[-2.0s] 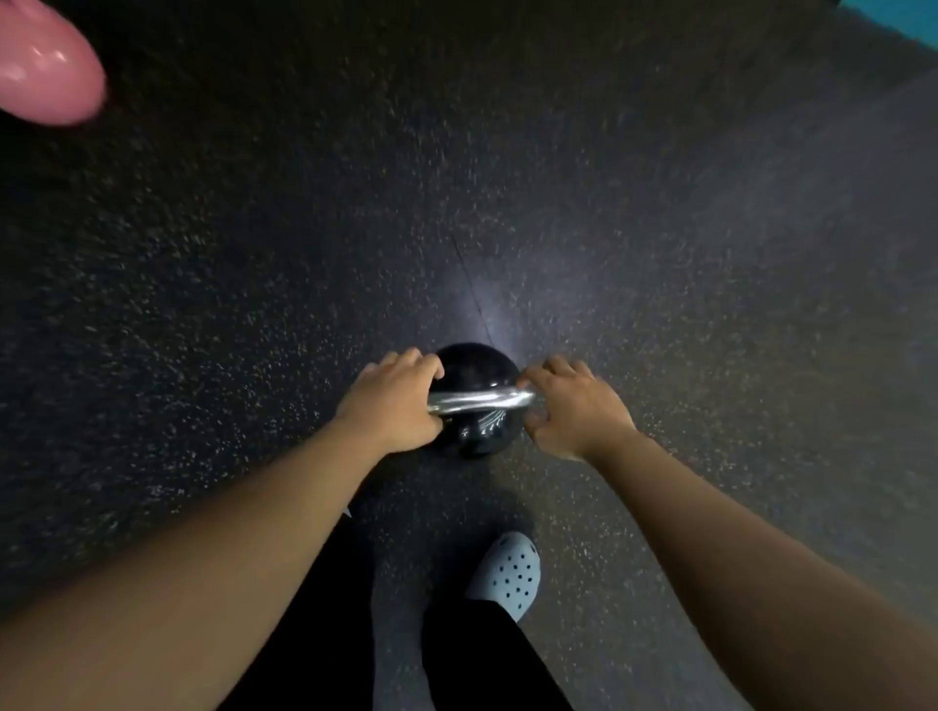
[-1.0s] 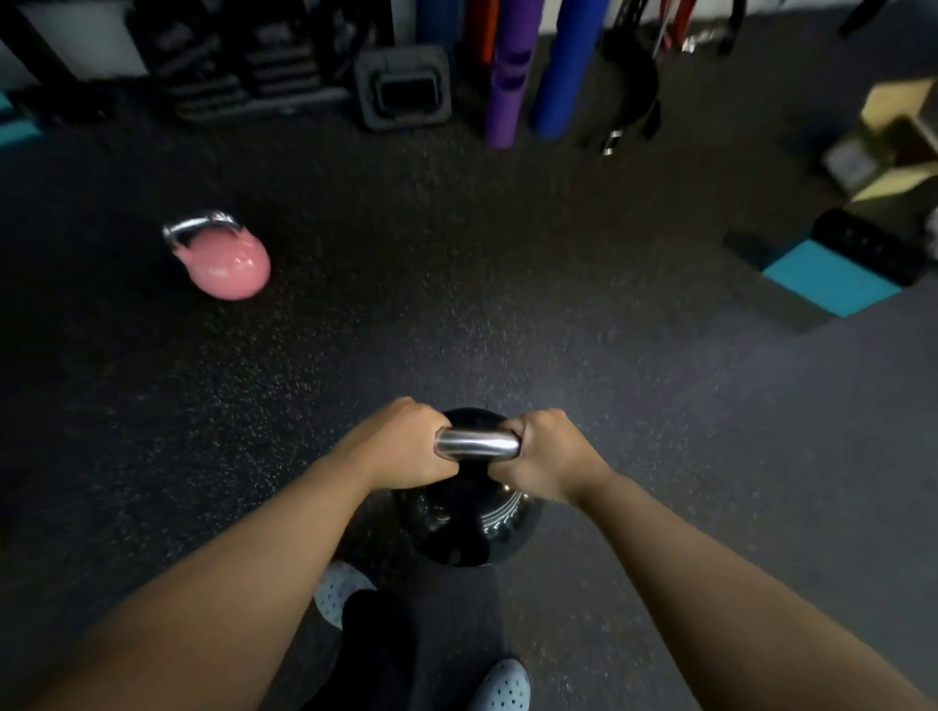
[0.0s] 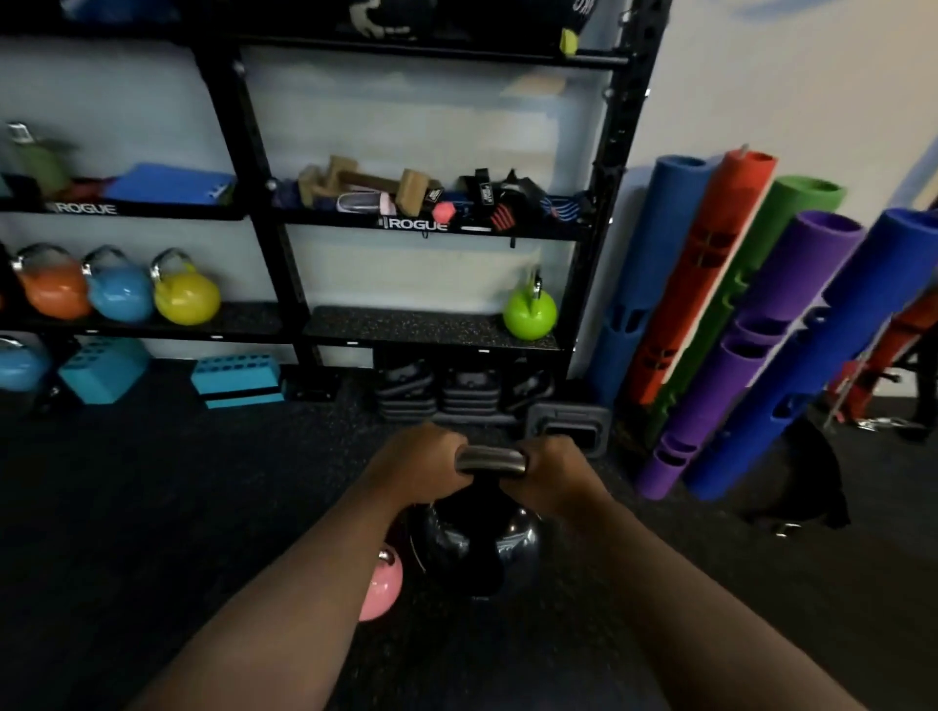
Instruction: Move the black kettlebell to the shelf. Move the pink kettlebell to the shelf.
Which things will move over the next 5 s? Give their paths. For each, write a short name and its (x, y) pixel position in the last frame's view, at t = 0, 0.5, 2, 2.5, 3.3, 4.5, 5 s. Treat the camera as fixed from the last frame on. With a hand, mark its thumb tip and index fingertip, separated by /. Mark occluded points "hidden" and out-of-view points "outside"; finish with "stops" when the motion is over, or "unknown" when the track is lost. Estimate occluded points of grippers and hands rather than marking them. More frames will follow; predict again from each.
black kettlebell: (478, 531) (478, 365) (472, 308) stops
pink kettlebell: (378, 582) (378, 582) (378, 582) (378, 582) (378, 582) (372, 553) (360, 406)
left hand: (469, 473)/(459, 463) (469, 318)/(464, 318) (463, 287)/(463, 284) (466, 287)/(465, 277) (341, 398)/(332, 384) (351, 535)/(353, 533) (350, 379)/(349, 382)
right hand: (507, 477)/(510, 474) (495, 319)/(497, 322) (484, 286)/(483, 283) (481, 287)/(481, 279) (364, 369)/(354, 364) (368, 518)/(374, 507) (362, 378)/(370, 379)

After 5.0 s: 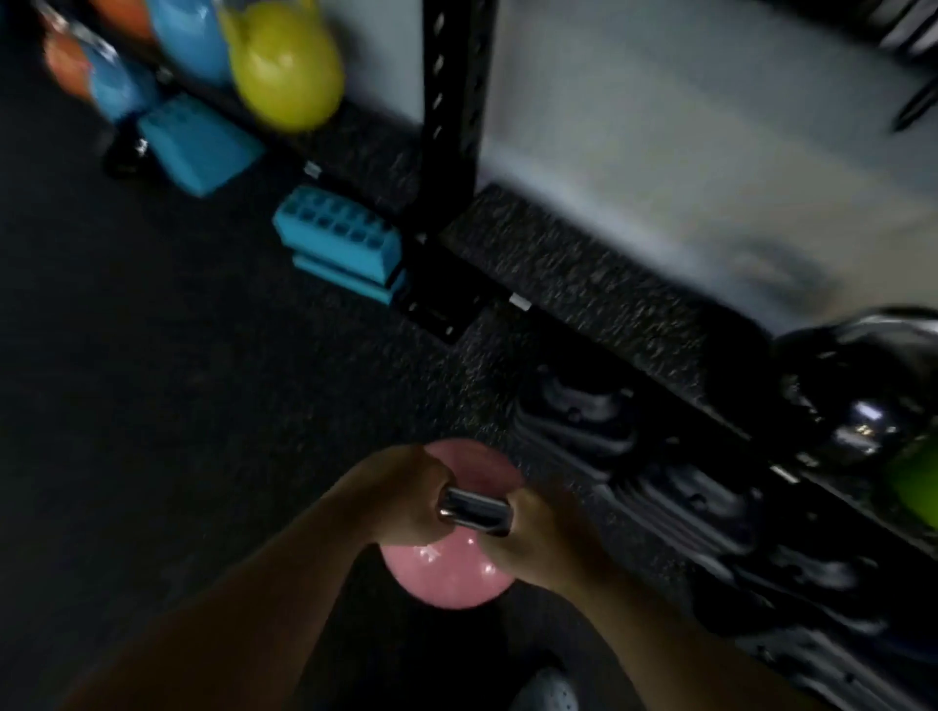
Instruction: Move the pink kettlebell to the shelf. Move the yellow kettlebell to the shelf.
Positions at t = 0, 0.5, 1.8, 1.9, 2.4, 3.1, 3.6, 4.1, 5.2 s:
pink kettlebell: (454, 528) (593, 269) (608, 246) stops
left hand: (450, 514)/(448, 504) (590, 244)/(587, 243) (627, 176)/(626, 166) (624, 175)/(626, 157) (446, 197)/(451, 158) outside outside outside outside
right hand: (481, 531)/(499, 525) (629, 259)/(632, 249) (666, 183)/(672, 183) (665, 186)/(673, 177) (524, 155)/(519, 115) outside outside outside outside

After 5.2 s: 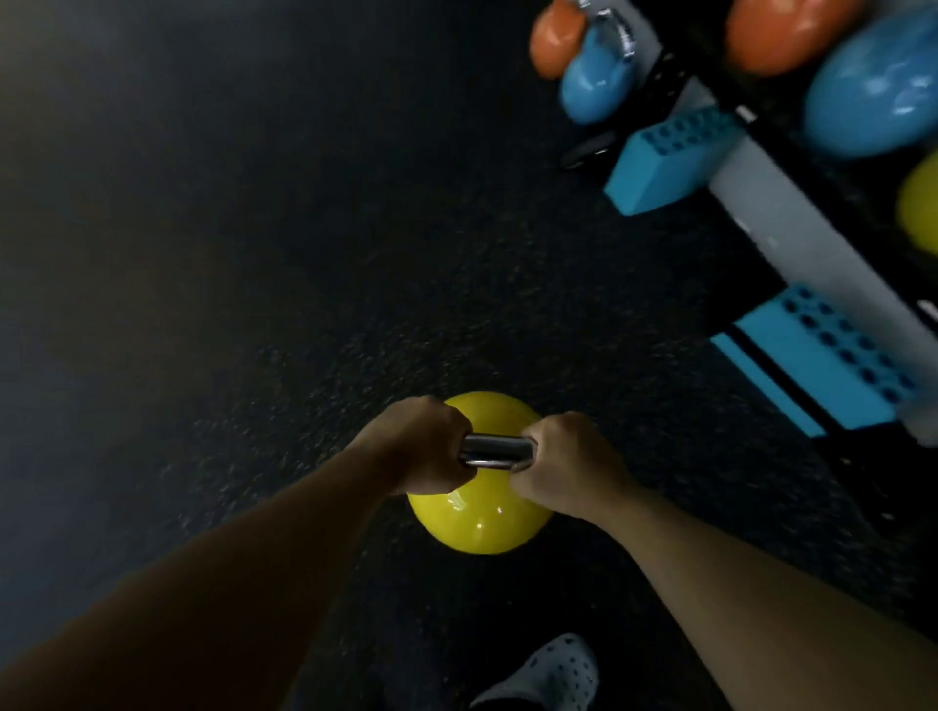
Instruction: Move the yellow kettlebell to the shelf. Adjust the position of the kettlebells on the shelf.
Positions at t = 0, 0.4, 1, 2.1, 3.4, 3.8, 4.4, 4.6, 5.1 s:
yellow kettlebell: (481, 474) (821, 367) outside outside outside hidden hidden hidden hidden
left hand: (472, 465)/(464, 461) (833, 341)/(804, 328) outside outside outside outside unknown
right hand: (514, 469)/(517, 469) (896, 370)/(929, 376) outside outside outside unknown

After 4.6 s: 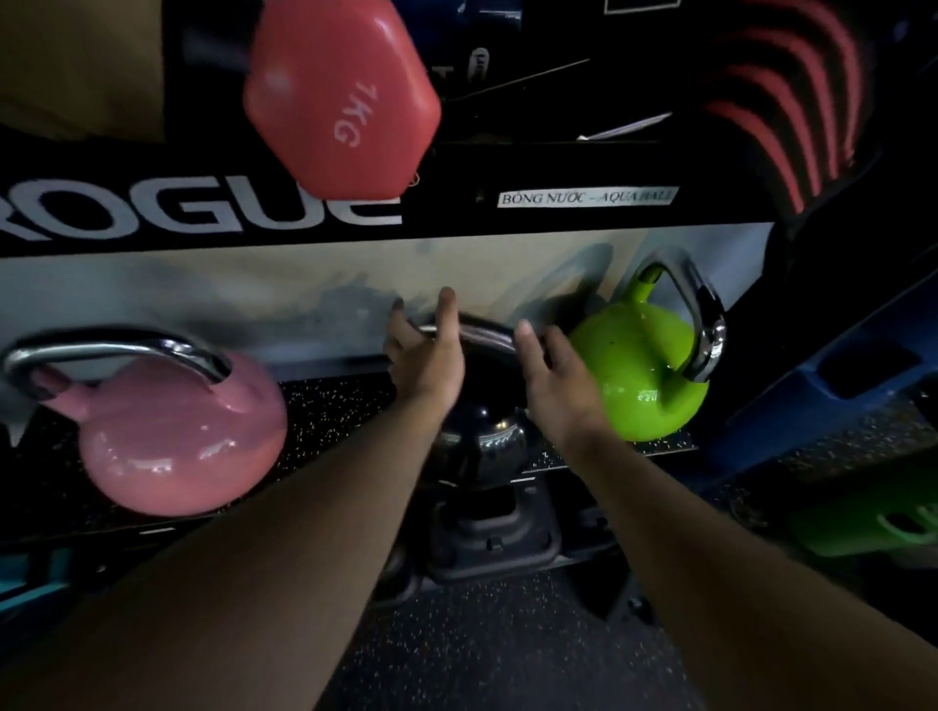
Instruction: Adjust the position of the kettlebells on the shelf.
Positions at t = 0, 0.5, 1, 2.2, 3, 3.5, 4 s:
black kettlebell: (484, 415) (465, 415) (449, 417) (446, 407) (442, 409) (445, 410) (435, 398)
left hand: (444, 287)/(397, 298) (460, 296)/(436, 294) (455, 289)/(443, 277) (447, 286)/(451, 283) (440, 288)/(440, 278) (443, 285)/(437, 276) (416, 296)/(394, 274)
right hand: (511, 332)/(520, 365) (506, 348)/(481, 340) (488, 332)/(472, 312) (470, 326)/(461, 302) (465, 328)/(459, 300) (462, 327)/(457, 298) (457, 326)/(470, 288)

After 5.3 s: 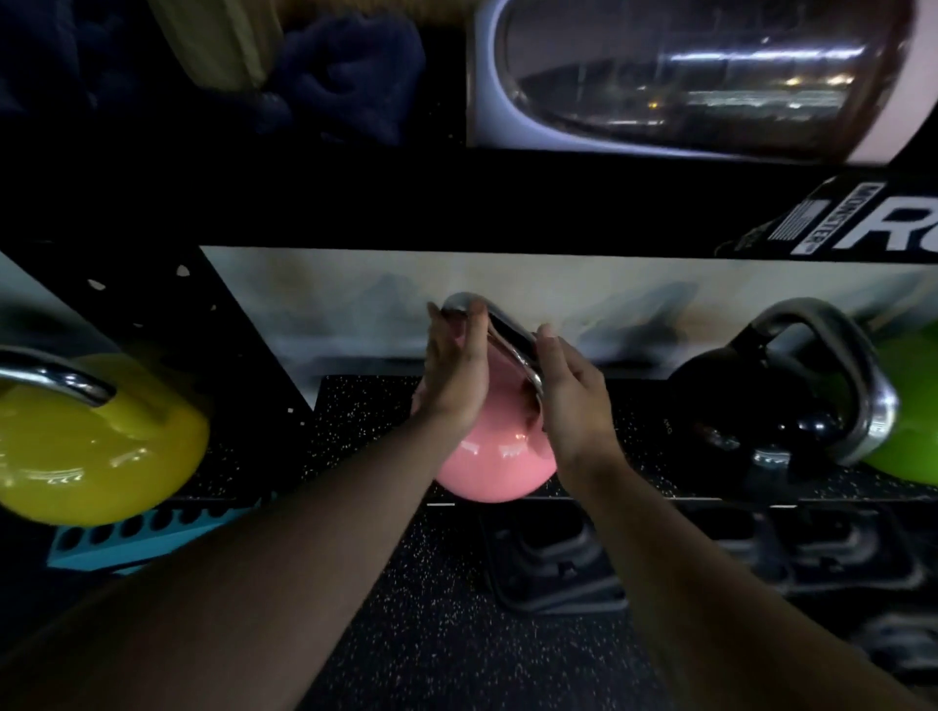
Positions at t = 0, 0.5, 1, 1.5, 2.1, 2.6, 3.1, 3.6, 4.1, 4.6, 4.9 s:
pink kettlebell: (498, 422) (476, 415) (475, 412) (475, 412) (475, 414) (469, 410) (490, 405) stops
yellow kettlebell: (97, 437) (97, 437) (97, 437) (97, 437) (97, 437) (97, 437) (97, 437) (97, 437) (108, 437) (112, 434) (115, 421)
left hand: (481, 288)/(445, 296) (483, 268)/(485, 290) (472, 275)/(490, 307) (474, 277)/(494, 303) (474, 279)/(489, 291) (455, 311)/(450, 298) (87, 428)/(92, 393) outside outside outside outside/(32, 284)
right hand: (531, 334)/(502, 347) (511, 335)/(495, 314) (493, 332)/(475, 310) (507, 333)/(481, 317) (497, 336)/(476, 321) (493, 326)/(493, 317) (147, 402)/(169, 373) outside/(14, 344) outside outside outside

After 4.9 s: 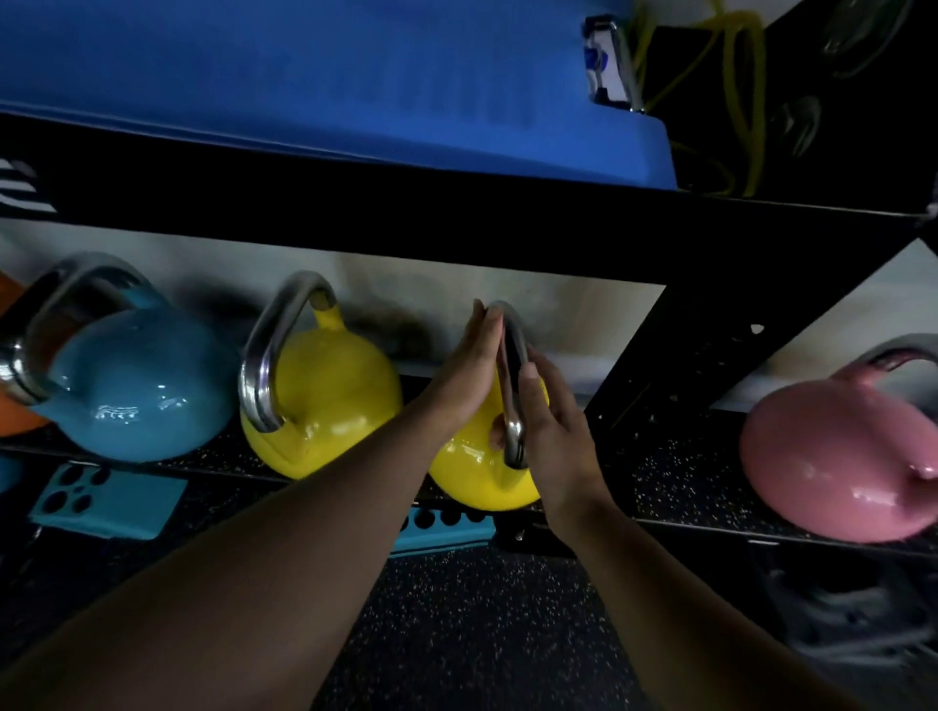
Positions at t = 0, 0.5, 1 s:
right hand: (526, 368)/(515, 345) (513, 363)/(512, 332) (508, 362)/(508, 329)

